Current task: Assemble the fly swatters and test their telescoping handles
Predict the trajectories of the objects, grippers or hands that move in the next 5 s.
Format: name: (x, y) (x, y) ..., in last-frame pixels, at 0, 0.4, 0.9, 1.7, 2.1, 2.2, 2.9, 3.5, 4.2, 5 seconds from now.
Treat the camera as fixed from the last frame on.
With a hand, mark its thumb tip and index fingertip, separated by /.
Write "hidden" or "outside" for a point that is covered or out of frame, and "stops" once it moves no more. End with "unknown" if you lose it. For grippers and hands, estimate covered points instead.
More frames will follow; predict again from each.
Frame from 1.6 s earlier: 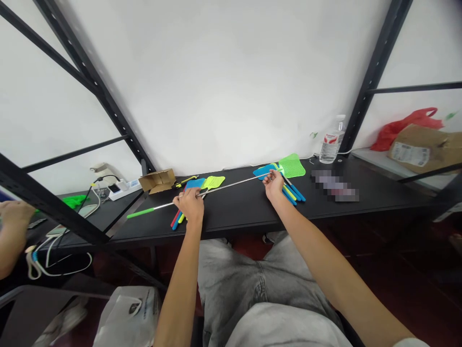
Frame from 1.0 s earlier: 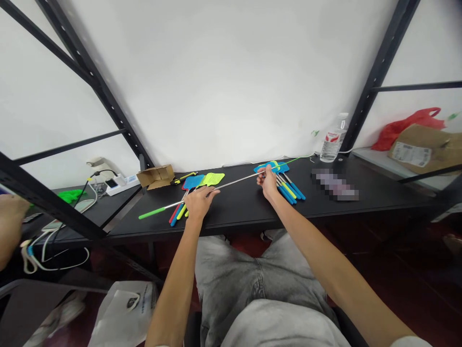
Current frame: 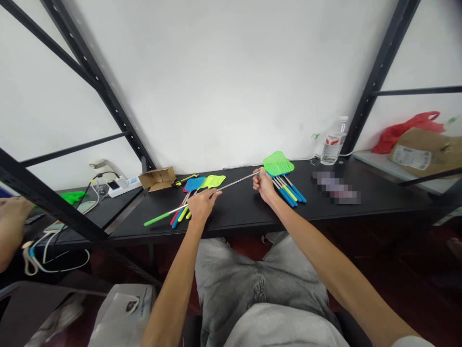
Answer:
green fly swatter: (222, 188) (229, 182) (232, 183) (243, 181) (247, 182) (246, 182) (243, 182) (246, 180) (256, 178) (245, 169)
left hand: (219, 191)/(216, 191) (228, 187)/(224, 184) (201, 199)/(201, 195) (226, 191)/(223, 192) (227, 194)/(225, 192) (227, 194)/(225, 192) (235, 189)/(232, 189) (235, 189)/(232, 190) (229, 193)/(226, 193) (242, 182)/(242, 179)
right hand: (262, 166)/(256, 173) (258, 167)/(253, 173) (271, 164)/(265, 171) (270, 163)/(264, 171) (276, 163)/(264, 173) (274, 163)/(264, 174) (257, 168)/(248, 172) (258, 168)/(252, 175) (275, 163)/(267, 172) (244, 177)/(243, 178)

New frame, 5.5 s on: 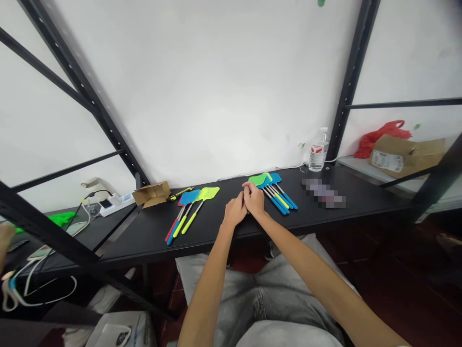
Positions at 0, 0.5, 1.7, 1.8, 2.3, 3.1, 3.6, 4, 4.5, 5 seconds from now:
green fly swatter: (248, 190) (260, 190) stops
yellow fly swatter: (200, 206) (200, 206) (239, 196) (239, 196) (241, 195) (249, 192) (253, 188) (256, 186) (266, 188) (266, 187)
left hand: (246, 201)/(247, 196) (226, 202)/(229, 199) (238, 199)/(239, 194) (237, 200)/(238, 195) (223, 203)/(224, 201) (230, 205)/(230, 203) (226, 203)/(225, 201) (227, 204)/(227, 201) (234, 208)/(232, 204) (227, 204)/(225, 203)
right hand: (246, 188)/(242, 187) (249, 199)/(247, 201) (241, 189)/(239, 194) (241, 189)/(240, 194) (261, 178)/(257, 186) (238, 194)/(236, 201) (254, 182)/(250, 190) (244, 189)/(240, 194) (234, 203)/(234, 205) (238, 195)/(238, 200)

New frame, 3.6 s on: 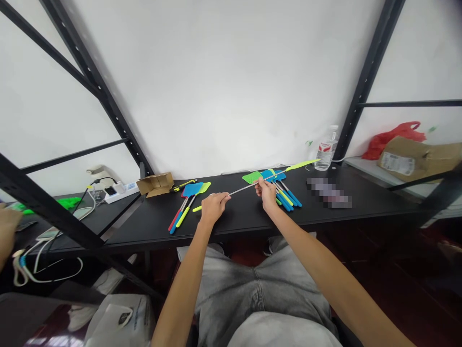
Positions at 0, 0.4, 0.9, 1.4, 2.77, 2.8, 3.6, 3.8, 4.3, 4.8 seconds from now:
yellow fly swatter: (258, 183) (260, 182) (271, 184) (270, 183) (274, 178) (274, 178) (271, 182) (269, 182) (252, 186) (254, 183)
left hand: (229, 197)/(229, 195) (231, 198)/(230, 195) (237, 203)/(235, 198) (230, 198)/(228, 197) (218, 194)/(218, 193) (217, 193)/(217, 193) (206, 195)/(208, 193) (203, 196)/(206, 194) (195, 200)/(199, 194) (210, 196)/(214, 192)
right hand: (258, 177)/(254, 185) (248, 184)/(244, 189) (237, 197)/(237, 199) (242, 190)/(242, 194) (258, 176)/(254, 184) (259, 176)/(255, 184) (272, 173)/(260, 181) (271, 173)/(259, 182) (273, 174)/(260, 180) (260, 176)/(251, 183)

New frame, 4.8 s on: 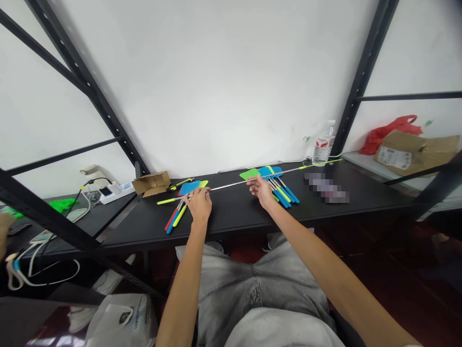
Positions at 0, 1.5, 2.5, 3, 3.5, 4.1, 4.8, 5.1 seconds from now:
yellow fly swatter: (250, 180) (235, 182) (224, 184) (227, 184) (225, 186) (225, 189) (243, 185) (242, 186)
left hand: (206, 194)/(211, 190) (201, 191)/(206, 188) (199, 194)/(205, 190) (201, 194)/(208, 190) (203, 194)/(210, 190) (218, 194)/(223, 190) (223, 195)/(223, 194) (223, 195)/(224, 194)
right hand: (256, 173)/(248, 180) (267, 170)/(258, 176) (273, 169)/(263, 175) (272, 170)/(264, 175) (276, 170)/(266, 177) (257, 173)/(250, 179) (266, 170)/(259, 178) (258, 173)/(253, 180)

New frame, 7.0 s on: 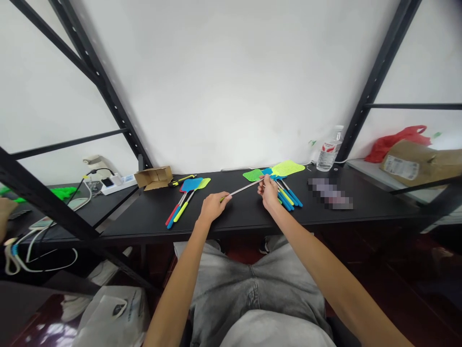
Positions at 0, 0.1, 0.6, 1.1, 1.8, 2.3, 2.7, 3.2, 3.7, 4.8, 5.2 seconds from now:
yellow fly swatter: (256, 182) (256, 182) (245, 184) (245, 185) (246, 183) (246, 183) (247, 182) (253, 180) (253, 175) (259, 188) (259, 188)
yellow fly swatter: (190, 198) (190, 198) (190, 198) (190, 198) (190, 198) (190, 198) (190, 198) (190, 198) (190, 198) (207, 199) (211, 195)
left hand: (231, 197)/(231, 197) (230, 197)/(231, 197) (230, 195)/(232, 198) (230, 196)/(231, 199) (220, 195)/(219, 193) (221, 195)/(220, 193) (225, 196)/(225, 196) (231, 196)/(234, 198) (232, 195)/(232, 198) (208, 196)/(209, 192) (214, 194)/(213, 194)
right hand: (266, 172)/(261, 179) (265, 173)/(260, 179) (246, 182)/(240, 186) (252, 178)/(248, 180) (261, 174)/(259, 180) (257, 177)/(256, 179) (252, 179)/(251, 180) (243, 185)/(242, 186) (247, 182)/(245, 183) (258, 189)/(257, 190) (259, 185)/(258, 185)

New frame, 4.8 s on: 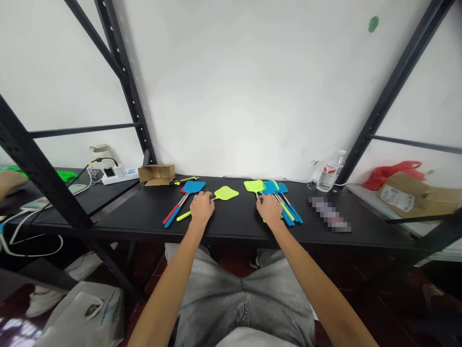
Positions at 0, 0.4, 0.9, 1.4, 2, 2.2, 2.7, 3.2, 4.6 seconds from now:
yellow fly swatter: (208, 202) (212, 200) (234, 193) (236, 197) (238, 194) (235, 194) (247, 191) (249, 192) (251, 193)
left hand: (210, 200)/(211, 196) (216, 199)/(215, 198) (234, 194)/(235, 189) (237, 197)/(236, 196) (231, 198)/(231, 198) (222, 197)/(222, 197) (236, 198)/(237, 196) stops
right hand: (260, 200)/(259, 201) (261, 196)/(260, 196) (235, 191)/(232, 195) (239, 192)/(238, 194) (248, 188)/(248, 190) (253, 186)/(252, 188) (241, 191)/(238, 194) (244, 189)/(240, 194) (252, 186)/(246, 192)

